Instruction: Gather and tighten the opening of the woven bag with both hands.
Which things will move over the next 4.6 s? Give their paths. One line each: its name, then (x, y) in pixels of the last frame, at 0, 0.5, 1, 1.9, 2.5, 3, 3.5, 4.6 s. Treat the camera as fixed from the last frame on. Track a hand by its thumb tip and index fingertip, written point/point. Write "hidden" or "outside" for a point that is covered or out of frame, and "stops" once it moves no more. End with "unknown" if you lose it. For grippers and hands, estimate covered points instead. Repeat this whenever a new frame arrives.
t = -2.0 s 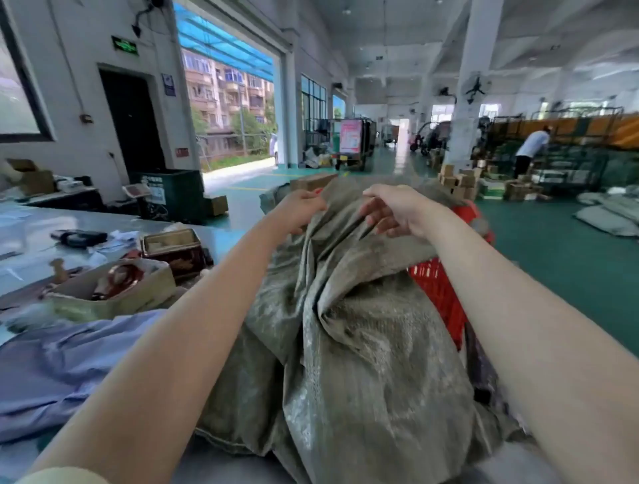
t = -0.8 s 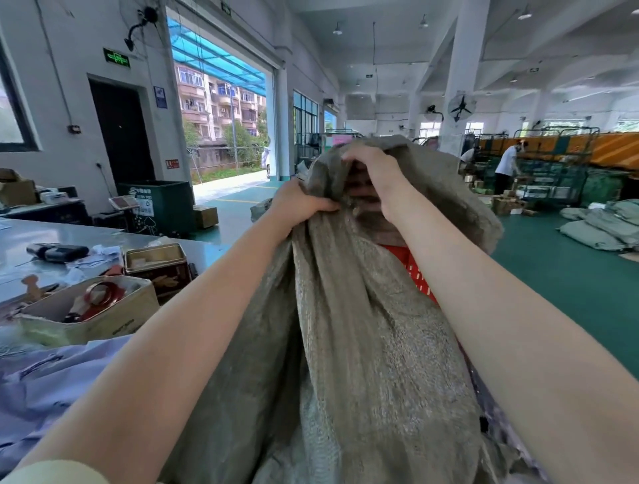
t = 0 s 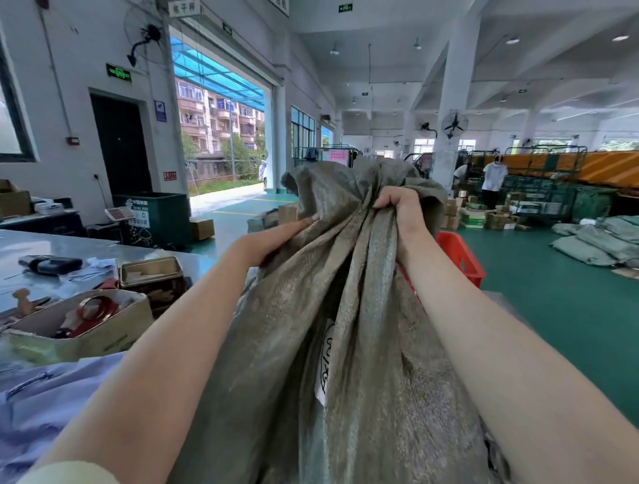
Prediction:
grey-green woven bag: (339, 324) (337, 306) (334, 283) (345, 276) (349, 276) (359, 316) (347, 323) (342, 355)
left hand: (316, 219)/(322, 245) (345, 167)/(351, 180) (334, 170)/(325, 160) (349, 158)/(347, 146) (368, 236)/(375, 212) (377, 225)/(372, 210) (372, 233)/(371, 217) (337, 263)/(339, 253)
right hand: (370, 208)/(378, 203) (343, 224)/(337, 227) (350, 173)/(345, 181) (350, 183)/(341, 182) (342, 176)/(327, 181) (350, 266)/(344, 277) (334, 244)/(343, 232) (366, 238)/(357, 243)

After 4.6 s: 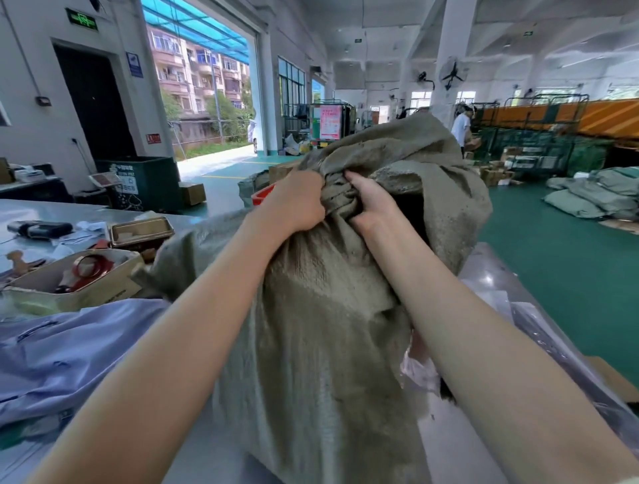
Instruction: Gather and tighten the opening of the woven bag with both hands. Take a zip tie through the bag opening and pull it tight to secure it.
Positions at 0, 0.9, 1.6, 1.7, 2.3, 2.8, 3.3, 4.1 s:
grey-green woven bag: (324, 289) (312, 303) (345, 344) (347, 347) (335, 350) (384, 349) (475, 378) (475, 378)
left hand: (314, 200)/(318, 193) (422, 322)/(404, 267) (451, 400)/(442, 343) (448, 390)/(440, 343) (447, 393)/(429, 363) (526, 389)/(528, 330) (621, 414)/(633, 413) (599, 452)/(571, 443)
right hand: (344, 177)/(333, 180) (413, 274)/(406, 277) (457, 368)/(443, 366) (475, 372)/(459, 367) (474, 350)/(475, 359) (508, 391)/(509, 404) (627, 424)/(616, 416) (613, 454)/(612, 436)

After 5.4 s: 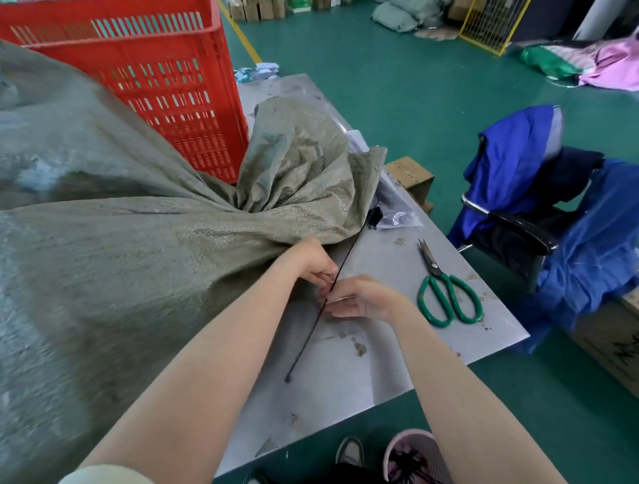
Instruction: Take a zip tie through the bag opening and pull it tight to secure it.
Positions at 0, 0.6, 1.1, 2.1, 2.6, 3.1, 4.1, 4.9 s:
grey-green woven bag: (140, 234) (109, 229) (107, 234) (80, 243) (69, 243) (89, 239) (92, 221) (122, 227)
black zip tie: (324, 302) (306, 323) (304, 319) (267, 337) (283, 310) (300, 282) (290, 218) (294, 230)
left hand: (332, 273)/(333, 277) (293, 266)/(271, 186) (261, 207)/(246, 182) (283, 221)/(280, 202) (308, 226)/(294, 208) (298, 211)/(266, 193) (274, 229)/(261, 223) (287, 231)/(285, 228)
right hand: (327, 296)/(322, 293) (302, 311)/(304, 323) (302, 325)/(299, 326) (282, 238)/(281, 232) unknown

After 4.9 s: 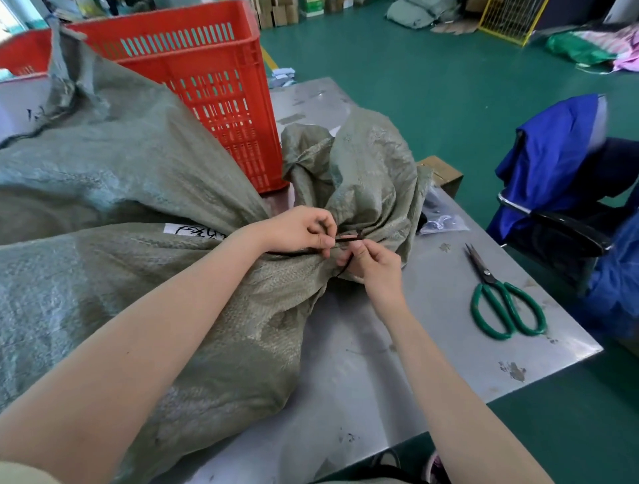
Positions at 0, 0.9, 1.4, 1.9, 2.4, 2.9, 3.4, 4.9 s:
black zip tie: (342, 240) (345, 244) (347, 244) (346, 246) (345, 245) (348, 248) (352, 250) (327, 272)
left hand: (335, 242)/(334, 239) (339, 232)/(333, 250) (339, 234)/(334, 251) (337, 236)/(336, 253) (338, 233)/(334, 254) (336, 232)/(332, 251) (340, 236)/(337, 256) (332, 270)/(334, 260)
right hand: (350, 243)/(342, 243) (345, 254)/(349, 237) (347, 256)/(350, 239) (347, 257)/(350, 241) (344, 257)/(347, 243) (343, 258)/(348, 253) (346, 250)/(346, 256) (330, 260)/(329, 275)

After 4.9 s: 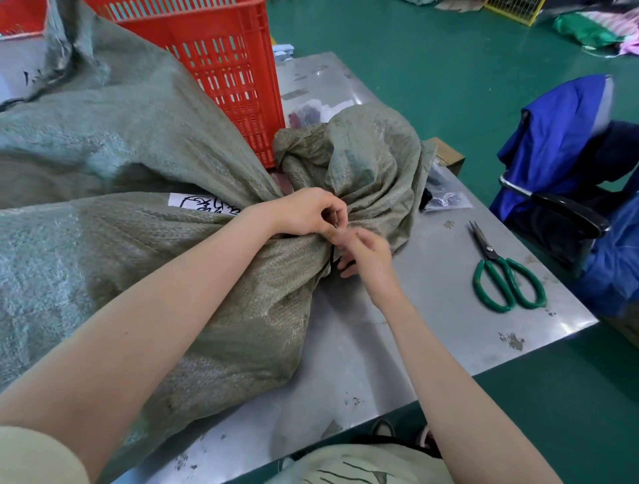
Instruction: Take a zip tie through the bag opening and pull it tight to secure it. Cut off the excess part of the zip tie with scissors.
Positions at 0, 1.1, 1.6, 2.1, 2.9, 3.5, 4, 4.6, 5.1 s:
grey-green woven bag: (170, 225) (156, 219) (143, 227) (161, 225) (265, 234) (265, 234) (168, 242) (146, 234) (137, 226)
black zip tie: (334, 245) (312, 239) (329, 251) (344, 259) (317, 234) (317, 234) (307, 230) (294, 225) (300, 221)
green-handled scissors: (500, 269) (500, 269) (500, 269) (500, 269) (498, 267) (489, 256) (405, 233) (370, 230) (358, 225)
left hand: (340, 242)/(342, 232) (304, 233)/(308, 223) (306, 235)/(309, 224) (310, 233)/(312, 222) (476, 256)/(482, 264) (463, 254)/(475, 262) (320, 229)/(307, 211) (284, 215)/(277, 213) (296, 200)/(296, 206)
right hand: (338, 232)/(338, 246) (315, 264)/(302, 261) (319, 246)/(329, 253) (340, 259)/(353, 275) (504, 272)/(500, 270) (479, 268)/(489, 273) (387, 243)/(398, 234) (368, 235)/(373, 214) (351, 229)/(355, 209)

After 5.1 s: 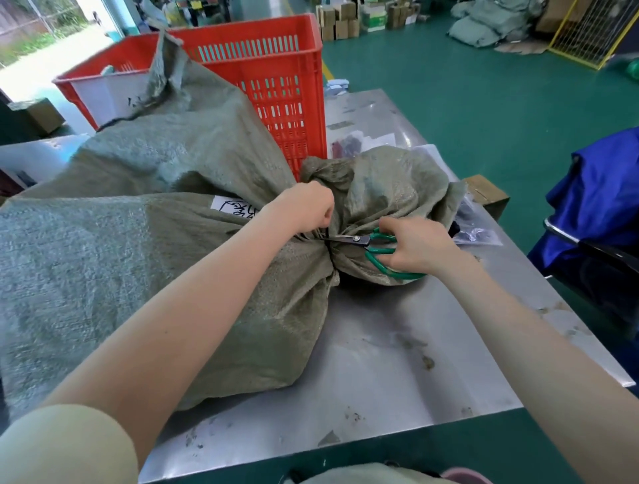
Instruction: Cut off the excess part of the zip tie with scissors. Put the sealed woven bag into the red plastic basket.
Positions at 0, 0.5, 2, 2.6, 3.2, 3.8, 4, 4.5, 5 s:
grey-green woven bag: (190, 225) (187, 224) (262, 249) (179, 239) (167, 207) (223, 182) (222, 195) (221, 195) (204, 172)
black zip tie: (326, 237) (325, 234) (323, 246) (323, 246) (270, 160) outside outside outside outside
green-handled scissors: (374, 245) (374, 249) (514, 305) (495, 308) (495, 308) (495, 308) hidden hidden hidden
left hand: (324, 218)/(323, 223) (324, 212)/(324, 216) (455, 281)/(461, 269) (320, 213)/(336, 216) (258, 166)/(263, 170) (197, 119)/(151, 94) (197, 136)/(139, 115) (226, 204)/(173, 166) (84, 86)/(89, 44)
right hand: (371, 250)/(378, 232) (377, 249)/(395, 246) (511, 308)/(518, 301) (314, 254)/(316, 285) (286, 169)/(301, 168) (218, 51)/(210, 55) (208, 78)/(220, 74) (243, 164)/(264, 112) (188, 50)/(182, 65)

